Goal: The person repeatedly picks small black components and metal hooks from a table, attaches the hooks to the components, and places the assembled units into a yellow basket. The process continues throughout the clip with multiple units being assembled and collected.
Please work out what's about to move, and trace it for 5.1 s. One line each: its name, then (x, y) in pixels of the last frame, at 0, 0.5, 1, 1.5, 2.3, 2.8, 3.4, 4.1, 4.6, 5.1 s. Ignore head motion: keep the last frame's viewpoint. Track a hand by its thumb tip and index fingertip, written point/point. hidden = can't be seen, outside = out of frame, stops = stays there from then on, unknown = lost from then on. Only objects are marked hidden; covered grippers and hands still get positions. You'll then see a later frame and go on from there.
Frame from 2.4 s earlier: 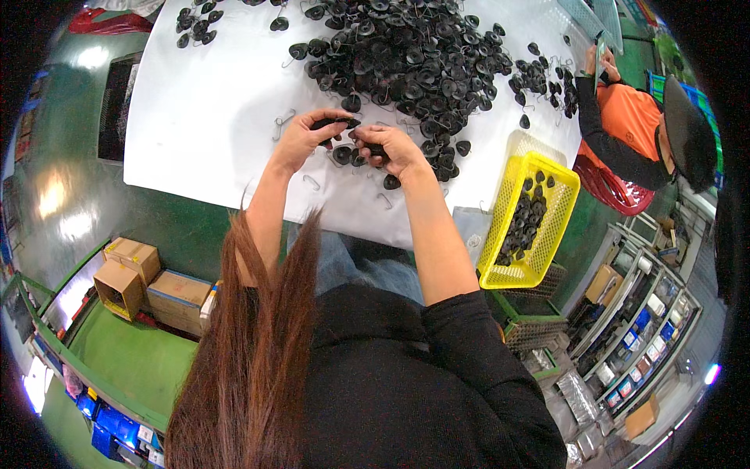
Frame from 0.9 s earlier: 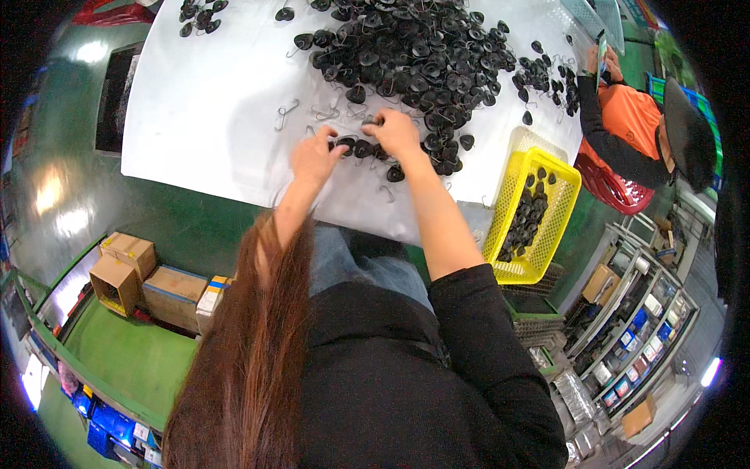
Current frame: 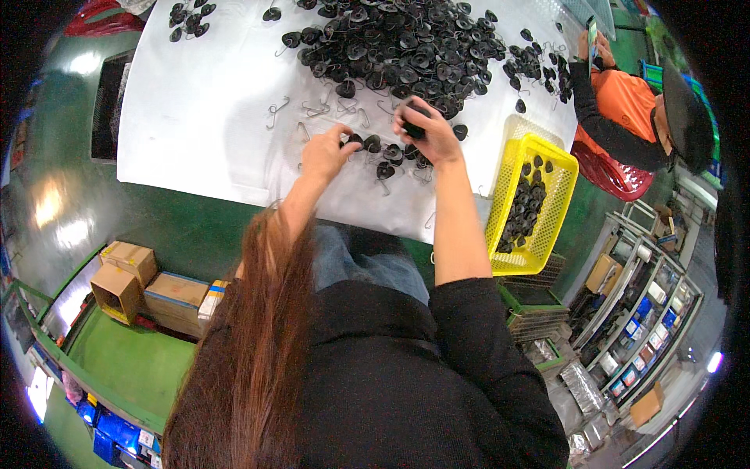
handful of black plastic components: (415, 121) (381, 159) (393, 153) (490, 202) hidden hidden hidden hidden hidden hidden
handful of black plastic components: (346, 140) (338, 138) (359, 120) (478, 180) hidden hidden hidden hidden hidden hidden
handful of black plastic components: hidden hidden hidden hidden (462, 138) (465, 134) (443, 156) (431, 138) (459, 152) (442, 144)
handful of black plastic components: hidden hidden hidden hidden hidden hidden hidden (395, 141) (356, 124) (387, 109)
left hand: (356, 143)/(346, 140) (348, 133)/(350, 133) (367, 114)/(369, 115) (486, 169)/(485, 168) (455, 130)/(456, 122) (441, 121)/(436, 117) (310, 93)/(318, 82) (396, 140)/(394, 135) (369, 124)/(366, 121) (399, 114)/(385, 105)
right hand: (404, 110)/(399, 109) (361, 144)/(360, 145) (384, 124)/(377, 131) (504, 187)/(497, 187) (455, 138)/(464, 130) (463, 137)/(461, 123) (437, 157)/(452, 155) (430, 140)/(440, 147) (463, 130)/(455, 129) (439, 139)/(445, 144)

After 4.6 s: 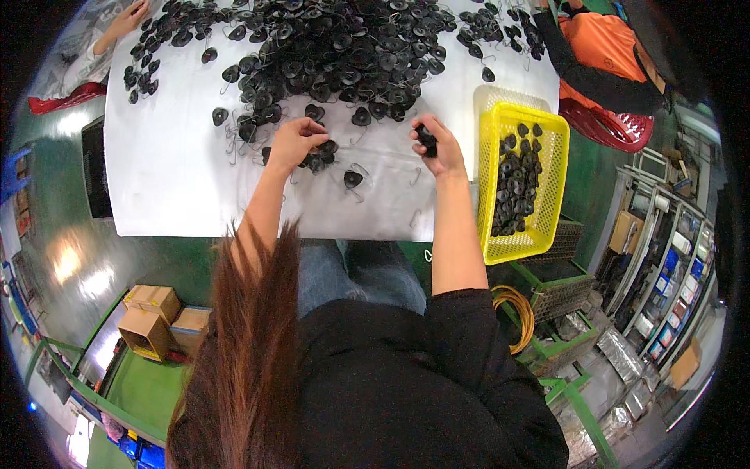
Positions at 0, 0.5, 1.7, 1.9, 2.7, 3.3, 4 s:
handful of black plastic components: (427, 141) (409, 136) (446, 148) (440, 150) (392, 169) (524, 199) hidden
handful of black plastic components: (314, 138) (343, 115) (303, 111) (339, 105) (376, 150) hidden hidden
left hand: (326, 136)/(324, 133) (356, 117)/(341, 112) (328, 109)/(321, 101) (345, 108)/(335, 99) (385, 152)/(381, 143) (519, 207)/(530, 186) (313, 118)/(304, 113)
right hand: (423, 116)/(418, 118) (405, 131)/(413, 136) (456, 129)/(446, 126) (454, 132)/(442, 130) (411, 139)/(383, 146) (534, 197)/(519, 187) (333, 108)/(330, 97)

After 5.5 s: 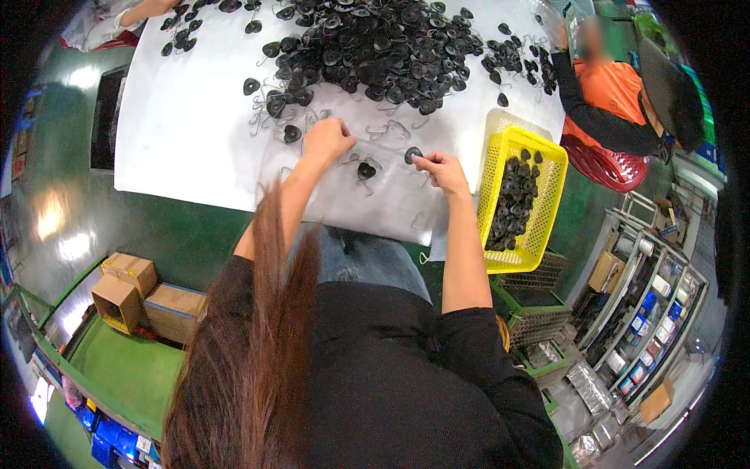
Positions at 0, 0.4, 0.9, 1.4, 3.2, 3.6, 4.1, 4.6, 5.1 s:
handful of black plastic components: (416, 157) (436, 172) (384, 173) (342, 129) (491, 189) (508, 204) hidden hidden hidden
handful of black plastic components: (332, 136) (315, 130) (287, 133) (317, 123) hidden hidden hidden hidden hidden
left hand: (353, 139)/(341, 136) (325, 122)/(311, 123) (288, 112)/(293, 117) (325, 121)/(326, 108) (496, 197)/(497, 184) (440, 186)/(457, 178) (259, 119)/(259, 103) (295, 115)/(293, 106) (253, 112)/(254, 106)
right hand: (418, 159)/(423, 164) (437, 155)/(428, 157) (376, 170)/(379, 170) (335, 132)/(343, 133) (484, 173)/(469, 167) (527, 203)/(516, 201) (376, 121)/(379, 106) (340, 122)/(343, 114) (298, 114)/(304, 106)

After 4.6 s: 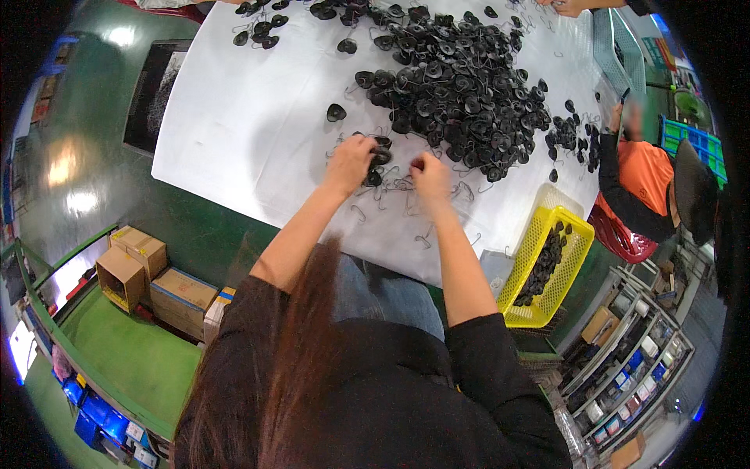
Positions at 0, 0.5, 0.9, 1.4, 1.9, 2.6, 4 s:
handful of black plastic components: hidden (373, 145) (400, 152) (432, 158) (371, 134) (385, 132) (319, 120)
handful of black plastic components: hidden (327, 151) (310, 128) (306, 117) (345, 148) (350, 133) (292, 118)
left hand: (373, 153)/(372, 144) (332, 140)/(333, 133) (321, 128)/(312, 120) (307, 108)/(309, 108) (349, 148)/(336, 141) (341, 113)/(362, 115) (291, 120)/(292, 114)
right hand: (411, 168)/(415, 161) (373, 151)/(381, 144) (400, 154)/(403, 146) (426, 147)/(421, 143) (367, 140)/(368, 133) (367, 133)/(370, 127) (307, 96)/(312, 100)

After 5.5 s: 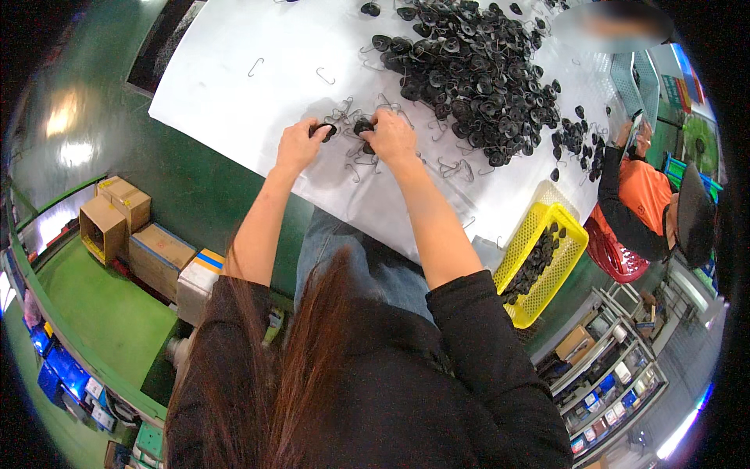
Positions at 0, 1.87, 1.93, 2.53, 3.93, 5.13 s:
handful of black plastic components: (366, 132) (451, 171) (452, 171) (538, 268) hidden hidden
pile of loose metal hooks: (355, 138) (355, 138) (355, 138) (355, 138) (368, 133) (312, 89)
left hand: (329, 129)/(322, 132) (464, 172)/(465, 166) (463, 176)/(465, 169) (381, 161)/(382, 144) (468, 227)/(495, 222) (417, 182)/(436, 168)
right hand: (367, 128)/(380, 122) (469, 146)/(450, 133) (472, 155)/(457, 143) (554, 262)/(551, 258) (500, 288)/(496, 283) (486, 207)/(501, 196)

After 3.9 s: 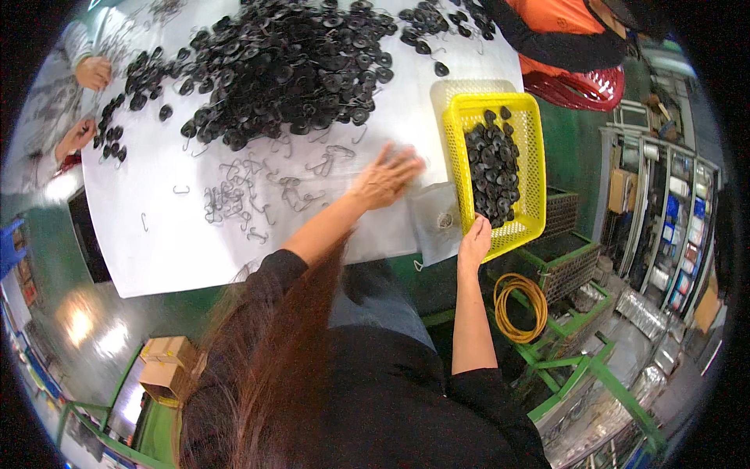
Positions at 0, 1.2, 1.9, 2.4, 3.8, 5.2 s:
pile of loose metal hooks: (258, 188) (199, 191) (196, 194) (146, 221) hidden hidden
left hand: (400, 189)/(420, 164) (320, 194)/(323, 170) (240, 213)/(244, 192) (119, 196)/(107, 185) (133, 188)/(124, 174) (205, 169)/(209, 162)
right hand: (480, 218)/(474, 215) (383, 167)/(391, 144) (225, 200)/(228, 173) (383, 274)/(392, 264) (294, 204)/(296, 195) (216, 143)/(223, 152)

